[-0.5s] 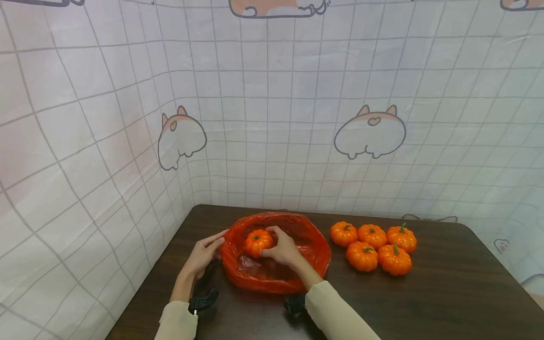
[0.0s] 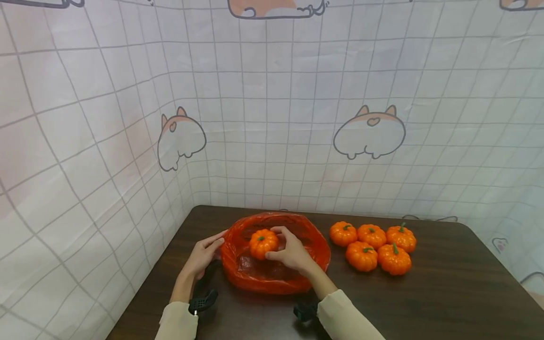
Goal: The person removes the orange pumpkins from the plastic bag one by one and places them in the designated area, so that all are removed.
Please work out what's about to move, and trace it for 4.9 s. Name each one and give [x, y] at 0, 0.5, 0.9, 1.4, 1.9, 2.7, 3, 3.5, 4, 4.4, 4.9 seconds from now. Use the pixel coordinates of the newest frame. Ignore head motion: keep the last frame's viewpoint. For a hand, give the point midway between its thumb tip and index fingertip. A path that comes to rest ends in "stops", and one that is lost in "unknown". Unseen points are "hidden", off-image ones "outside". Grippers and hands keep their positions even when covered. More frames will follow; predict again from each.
small orange pumpkin: [264, 245] [276, 247] [286, 249] [298, 251] [312, 255] [331, 264] [339, 267] [355, 271] [367, 274] [374, 276] [380, 278]
right hand: [267, 239] [279, 242] [290, 244] [302, 248] [315, 251] [334, 259] [342, 261] [358, 265] [369, 268] [375, 270] [381, 273]

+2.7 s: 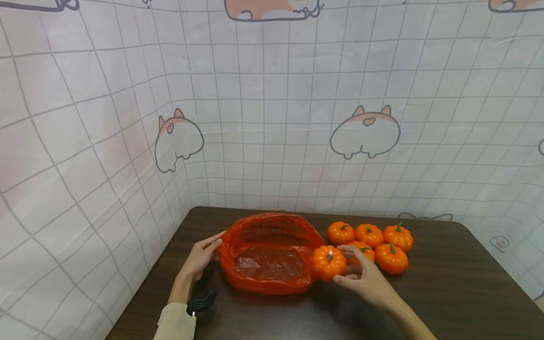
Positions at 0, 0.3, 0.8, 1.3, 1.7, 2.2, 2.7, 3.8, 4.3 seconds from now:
small orange pumpkin: [329, 263] [336, 266] [352, 271] [364, 274] [371, 275] [377, 277] [381, 281] stops
right hand: [331, 258] [340, 260] [355, 264] [367, 267] [372, 269] [378, 272] [382, 275] [386, 278] [389, 276]

